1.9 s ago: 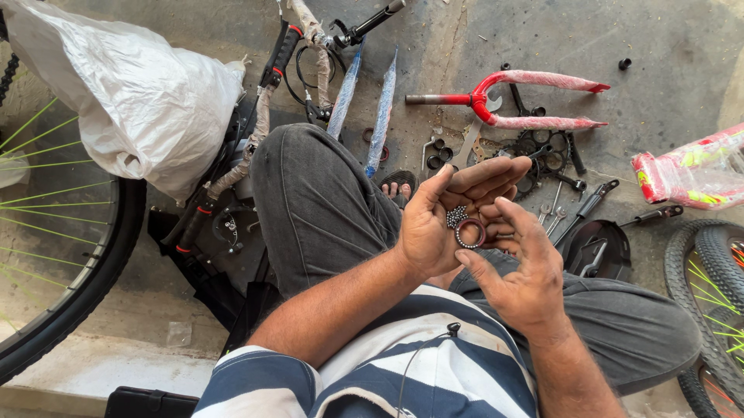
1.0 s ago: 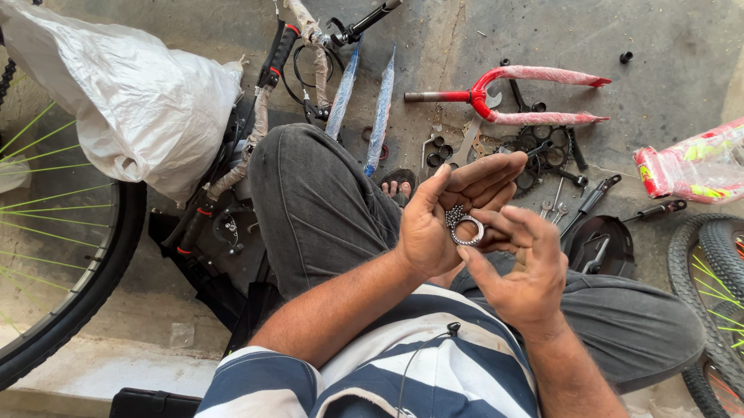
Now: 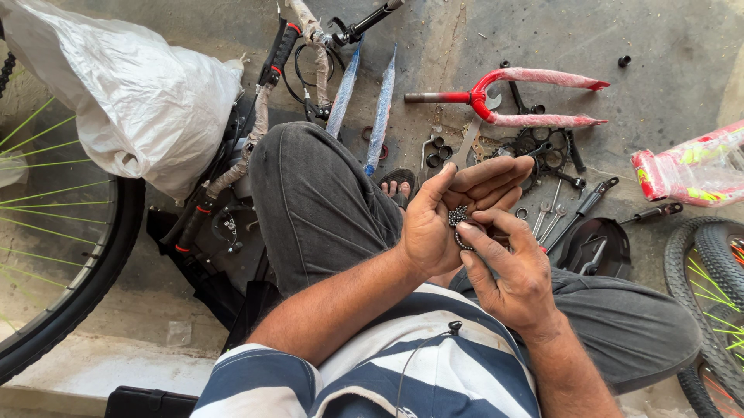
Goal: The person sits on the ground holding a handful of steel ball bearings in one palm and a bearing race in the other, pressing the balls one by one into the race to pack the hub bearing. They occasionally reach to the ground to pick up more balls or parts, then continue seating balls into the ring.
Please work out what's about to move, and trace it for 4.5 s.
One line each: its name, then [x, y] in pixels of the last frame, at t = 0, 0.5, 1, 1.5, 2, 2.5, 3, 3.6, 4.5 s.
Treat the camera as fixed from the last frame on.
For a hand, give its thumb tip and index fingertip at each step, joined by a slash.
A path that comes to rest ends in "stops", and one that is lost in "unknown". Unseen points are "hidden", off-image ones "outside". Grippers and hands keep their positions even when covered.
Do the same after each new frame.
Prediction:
right hand: [465, 251]/[466, 226] [462, 251]/[463, 225] [471, 255]/[511, 209] [462, 247]/[501, 205] [468, 250]/[469, 223] [464, 251]/[489, 213] [468, 253]/[508, 211] [468, 254]/[471, 230] [465, 257]/[498, 213]

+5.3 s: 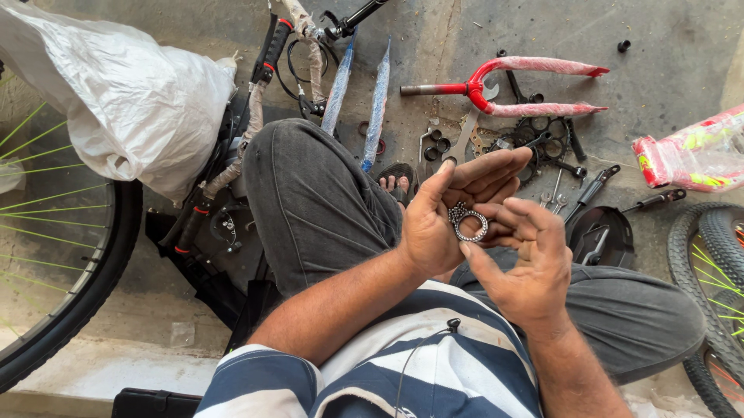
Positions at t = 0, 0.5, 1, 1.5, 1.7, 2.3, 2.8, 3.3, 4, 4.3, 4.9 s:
right hand: [467, 245]/[506, 200] [468, 249]/[471, 221] [466, 248]/[467, 224] [466, 250]/[497, 204] [473, 251]/[519, 202] [469, 251]/[465, 237] [466, 266]/[467, 230] [469, 254]/[497, 211] [468, 248]/[516, 196] [466, 250]/[481, 221] [472, 252]/[512, 204]

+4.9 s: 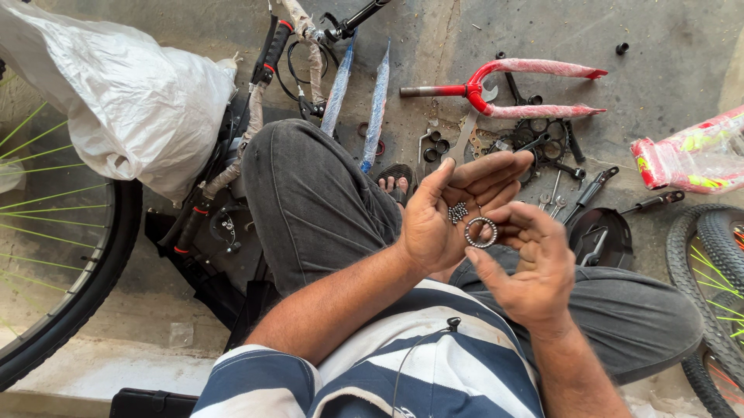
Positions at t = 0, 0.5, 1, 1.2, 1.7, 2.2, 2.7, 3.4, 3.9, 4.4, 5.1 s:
right hand: [472, 251]/[510, 204] [463, 245]/[496, 207] [472, 250]/[515, 207] [468, 250]/[511, 205] [473, 253]/[507, 215] [466, 253]/[486, 225] [463, 253]/[465, 231] [463, 256]/[480, 218] [479, 255]/[529, 206] [473, 246]/[520, 205] [471, 255]/[506, 221]

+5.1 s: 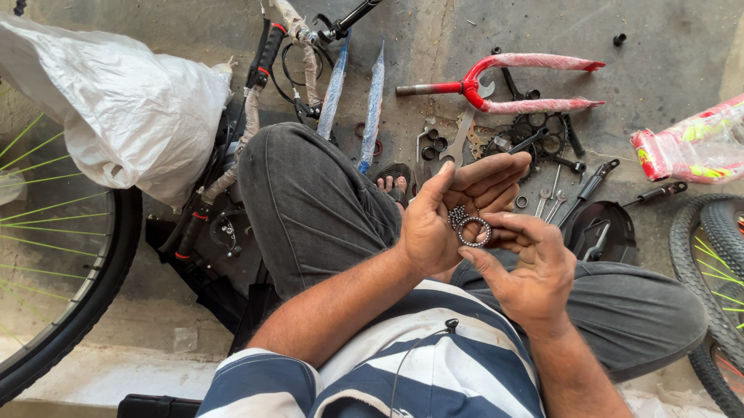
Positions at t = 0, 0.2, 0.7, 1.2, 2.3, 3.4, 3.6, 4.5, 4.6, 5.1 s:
handful of steel ball bearings: [457, 215] [461, 214] [459, 215] hidden [457, 215] hidden hidden [379, 110] [368, 109] [366, 101]
metal bearing race ring: [474, 231] [469, 230] [471, 233] [471, 235] [469, 234] [545, 185] [542, 186] [534, 184] stops
metal bearing race ring: hidden hidden hidden hidden hidden [373, 151] [373, 151] [373, 151] [373, 151] [401, 157]
right hand: [468, 253]/[503, 218] [465, 251]/[499, 213] [459, 254]/[463, 232] [460, 255]/[465, 231] [463, 257]/[505, 196] [536, 176]/[569, 167] [532, 177]/[567, 168] [396, 145]/[405, 123] [381, 141]/[389, 108] [371, 131]/[377, 90]

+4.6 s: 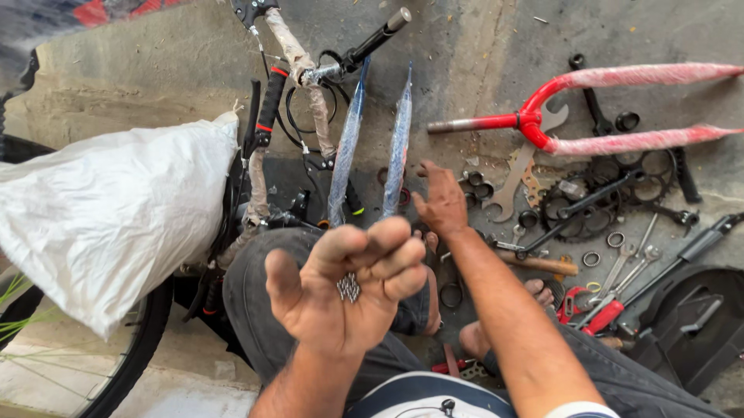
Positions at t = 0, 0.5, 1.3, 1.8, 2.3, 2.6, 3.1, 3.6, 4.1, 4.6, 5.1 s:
handful of steel ball bearings: [348, 288] [349, 264] [411, 309] [431, 417] outside outside outside outside outside outside outside
metal bearing race ring: [402, 196] [430, 225] [510, 310] [470, 388] [485, 413] [490, 410] [488, 411] [487, 404] outside [490, 416] outside
left hand: [268, 258]/[359, 241] [272, 241]/[363, 218] [350, 240]/[456, 228] [366, 345]/[505, 362] [379, 359]/[533, 392] [390, 353]/[541, 383] [390, 349]/[536, 380] [391, 375]/[540, 395] [397, 356]/[547, 396] [400, 355]/[550, 395] [399, 350]/[550, 388]
right hand: [410, 191]/[420, 154] [400, 174]/[407, 126] [508, 349]/[570, 281] outside outside outside outside outside outside outside outside

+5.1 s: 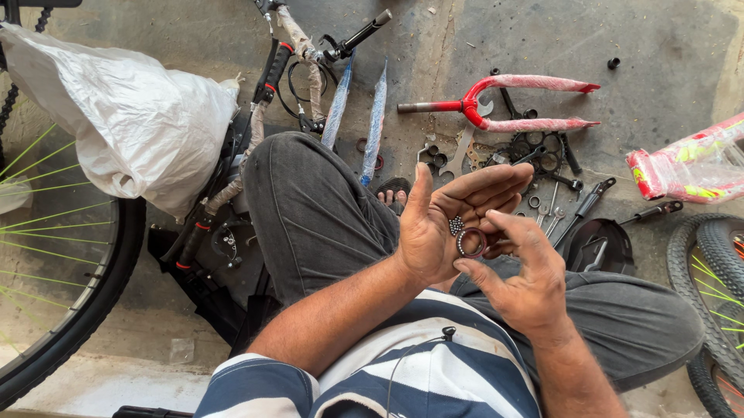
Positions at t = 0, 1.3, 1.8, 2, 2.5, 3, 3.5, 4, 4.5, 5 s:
right hand: [460, 263]/[490, 213] [470, 259]/[470, 232] [460, 263]/[487, 217] [463, 260]/[490, 218] [457, 258]/[459, 234] [476, 260]/[524, 211] [466, 258]/[473, 236] [464, 258]/[473, 230] [463, 257]/[476, 224] [467, 259]/[497, 210]

